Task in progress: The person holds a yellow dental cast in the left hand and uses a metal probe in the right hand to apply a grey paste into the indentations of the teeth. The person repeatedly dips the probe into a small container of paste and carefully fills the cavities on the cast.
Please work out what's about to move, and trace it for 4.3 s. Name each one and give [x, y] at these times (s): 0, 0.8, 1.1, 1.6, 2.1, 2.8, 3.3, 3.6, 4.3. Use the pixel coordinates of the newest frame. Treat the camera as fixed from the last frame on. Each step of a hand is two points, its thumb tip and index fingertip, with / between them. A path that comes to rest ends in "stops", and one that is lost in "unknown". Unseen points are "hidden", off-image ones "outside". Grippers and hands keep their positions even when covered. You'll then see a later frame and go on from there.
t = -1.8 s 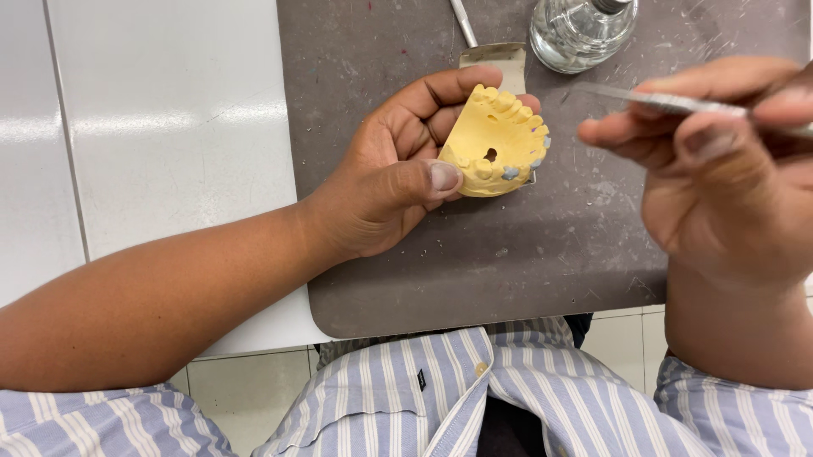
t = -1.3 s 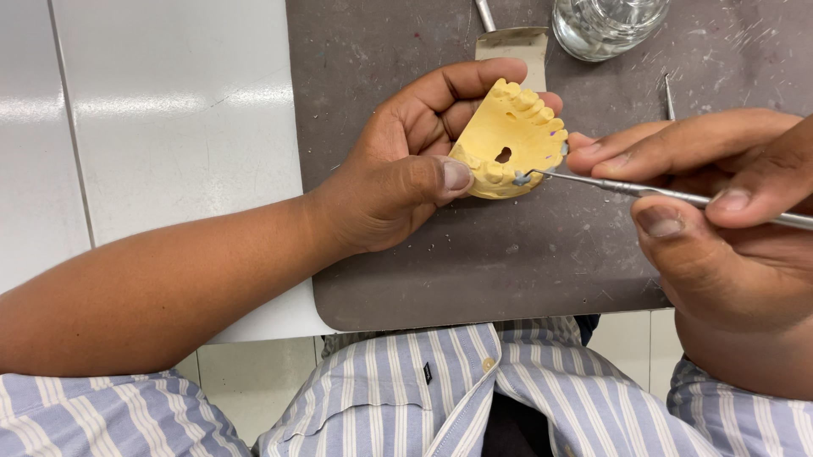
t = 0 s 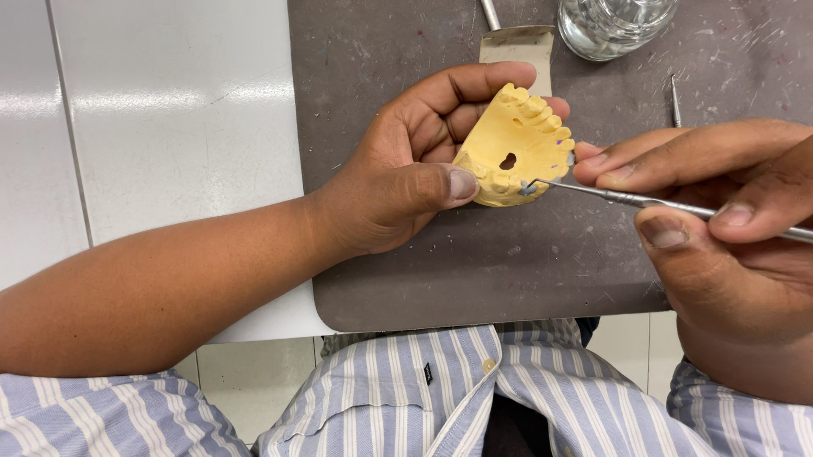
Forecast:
yellow dental cast: [513, 146] [480, 84] [483, 88] [482, 86] [483, 94] [487, 101] [501, 121] [501, 125] [502, 128]
metal probe with bent tip: [699, 211] [673, 97] [667, 100] [766, 42] hidden hidden [712, 178] [701, 185] [698, 191]
left hand: [473, 185]/[516, 83] [442, 114]/[468, 33] [447, 115]/[472, 37] [443, 115]/[472, 29] [446, 123]/[476, 32] [448, 134]/[488, 37] [456, 145]/[506, 59] [460, 150]/[509, 59] [459, 156]/[509, 59]
right hand: [652, 205]/[694, 193] [558, 120]/[597, 114] [546, 125]/[587, 119] [679, 70]/[717, 59] [759, 41]/[789, 28] [791, 20]/outside [636, 169]/[679, 154] [621, 173]/[666, 163] [619, 178]/[672, 162]

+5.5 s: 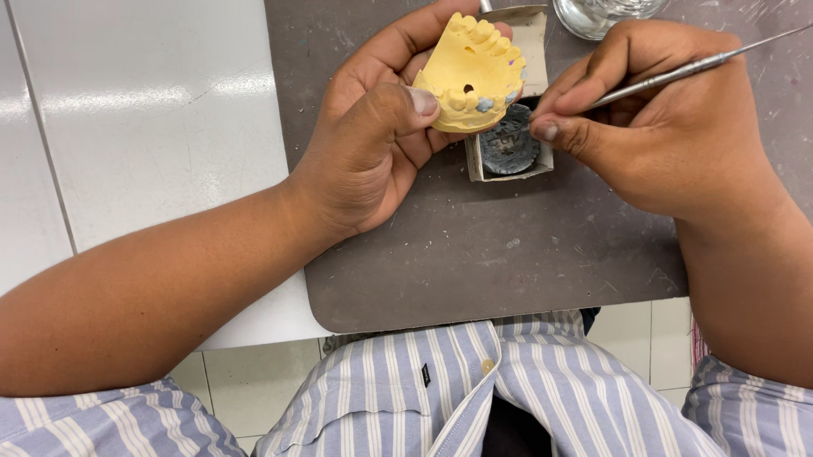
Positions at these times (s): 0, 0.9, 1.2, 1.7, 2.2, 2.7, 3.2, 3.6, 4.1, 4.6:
yellow dental cast: [470, 75] [470, 74] [468, 78] [471, 79] [494, 120] [495, 126] [495, 128] [495, 128] [471, 90] [473, 94]
metal probe with bent tip: [671, 76] [744, 72] outside outside [717, 204] [706, 210] [708, 213] [710, 213] [696, 105] [675, 78]
left hand: [429, 106]/[465, 19] [430, 102]/outside [429, 107]/[471, 0] [432, 114]/[472, 10] [446, 154]/[507, 40] [447, 163]/[512, 45] [449, 167]/[514, 45] [448, 167]/[514, 49] [425, 112]/[481, 18] [426, 112]/[479, 27]
right hand: [539, 118]/[578, 111] [629, 91]/[673, 85] [805, 8]/[802, 6] [796, 31]/outside [617, 196]/[679, 175] [618, 195]/[666, 188] [617, 201]/[664, 190] [619, 200]/[671, 189] [583, 120]/[622, 115] [537, 121]/[570, 119]

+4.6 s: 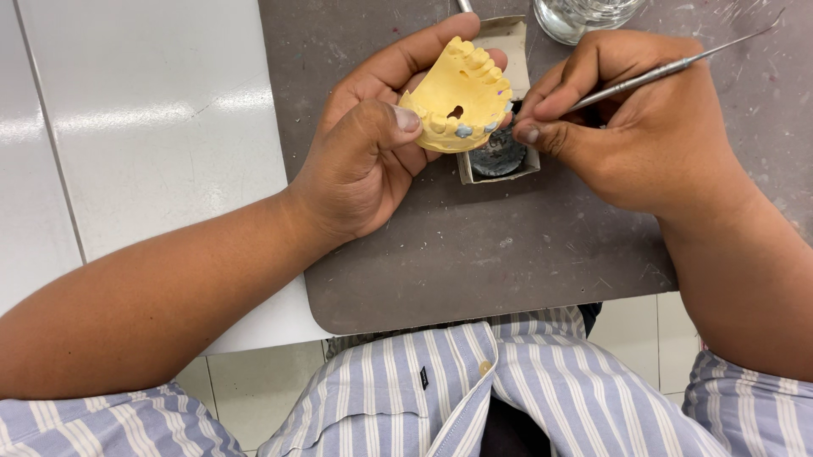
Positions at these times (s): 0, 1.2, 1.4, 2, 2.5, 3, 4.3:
yellow dental cast: [459, 99] [451, 96] [453, 99] [462, 109] [475, 129] [477, 134] [479, 137]
metal probe with bent tip: [650, 77] outside outside outside [678, 181] [672, 189] [671, 190]
left hand: [414, 117]/[462, 36] [405, 120]/[459, 28] [412, 124]/[462, 32] [419, 127]/[475, 40] [422, 156]/[495, 51] [426, 163]/[500, 60] [427, 169]/[503, 62]
right hand: [522, 123]/[553, 120] [737, 14]/[767, 12] [738, 8]/[768, 7] [745, 3]/outside [587, 183]/[639, 156] [575, 188]/[630, 167] [589, 199]/[639, 171]

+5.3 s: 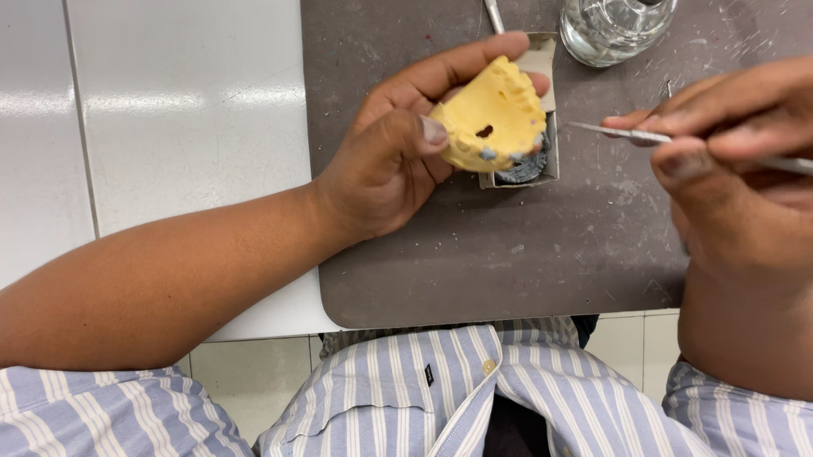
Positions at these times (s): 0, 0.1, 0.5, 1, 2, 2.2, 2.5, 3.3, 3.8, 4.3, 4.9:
yellow dental cast: [490, 118] [474, 94] [477, 99] [476, 101] [479, 104] [482, 105] [484, 108] [494, 196] [496, 203] stops
metal probe with bent tip: [724, 150] [703, 131] [668, 105] [688, 111] outside outside outside [661, 255] stops
left hand: [441, 137]/[506, 51] [429, 110]/[492, 35] [431, 118]/[491, 42] [430, 117]/[492, 37] [434, 125]/[495, 45] [435, 125]/[497, 44] [439, 126]/[503, 47] [463, 142]/[559, 161] [474, 155]/[562, 169] stops
right hand: [652, 152]/[692, 138] [611, 127]/[640, 135] [544, 129]/[583, 132] [564, 142]/[603, 142] [772, 39]/[747, 69] [773, 39]/[749, 62] [758, 60]/[753, 40] [592, 245]/[633, 245] [591, 253]/[592, 239] [620, 258]/[606, 250] [609, 252]/[591, 242]

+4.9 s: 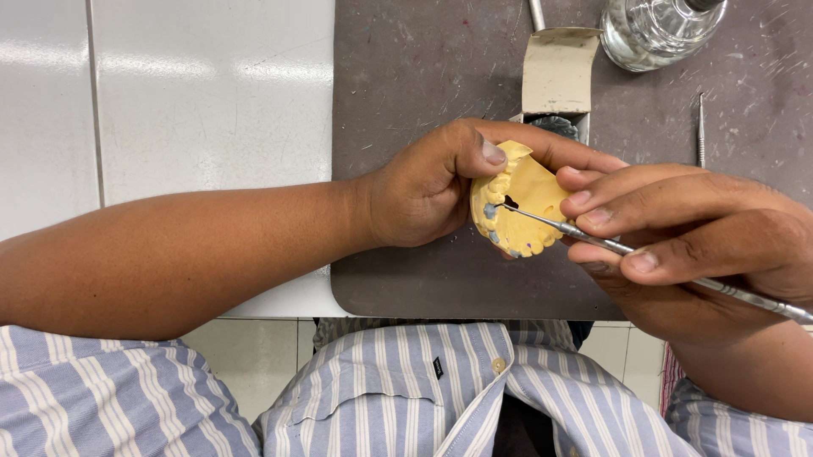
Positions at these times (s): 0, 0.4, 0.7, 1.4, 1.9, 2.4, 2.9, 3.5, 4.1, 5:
yellow dental cast: [520, 201] [520, 202] [495, 135] [493, 106] [486, 102] [486, 105] [489, 106] [519, 172] [519, 180] [520, 181]
metal probe with bent tip: [671, 267] [672, 266] [744, 155] [704, 122] outside outside outside [695, 229] [673, 251] [675, 254]
left hand: [502, 153]/[590, 173] [505, 151]/[593, 171] [438, 89]/[554, 86] [447, 56]/[547, 57] [440, 64]/[540, 49] [443, 63]/[543, 49] [447, 67]/[546, 51] [491, 125]/[590, 123] [498, 135]/[591, 140] [497, 140]/[592, 142]
right hand: [617, 260]/[600, 249] [620, 262]/[611, 239] [677, 137]/[683, 134] [570, 128]/[610, 135] [750, 91]/[777, 106] [809, 84]/[803, 92] outside/[799, 86] [634, 228]/[683, 204] [586, 245]/[636, 241] [590, 240]/[646, 236]

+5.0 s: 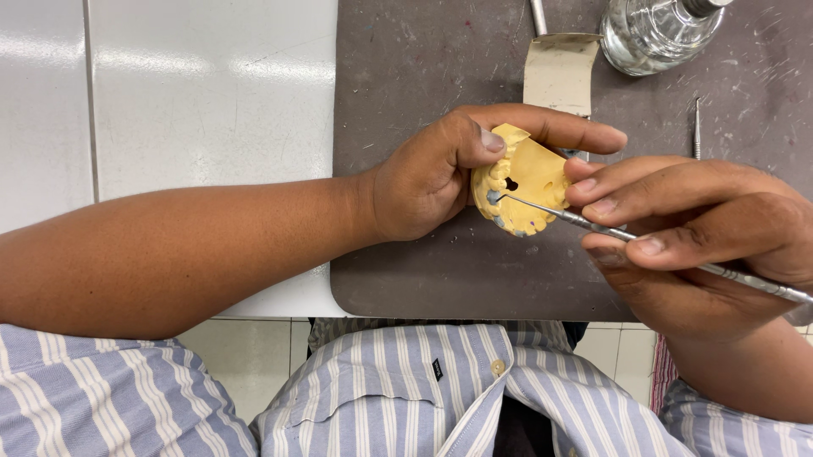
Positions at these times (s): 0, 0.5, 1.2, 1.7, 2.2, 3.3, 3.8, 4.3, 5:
yellow dental cast: [521, 182] [522, 181] [499, 86] [502, 95] [497, 95] [517, 121] [528, 154] stops
metal probe with bent tip: [673, 255] [678, 254] [721, 130] [700, 126] hidden [803, 105] [698, 228] [689, 234] [687, 238]
left hand: [500, 141]/[592, 144] [501, 140]/[594, 139] [445, 63]/[535, 27] [453, 65]/[542, 39] [451, 70]/[540, 39] [473, 94]/[567, 62] [484, 127]/[589, 104] stops
right hand: [589, 242]/[646, 238] [602, 244]/[657, 236] [602, 131]/[636, 134] [570, 133]/[607, 138] outside/[797, 92] [800, 121]/[792, 118] [633, 217]/[683, 206] [617, 229]/[677, 210] [609, 226]/[669, 213]

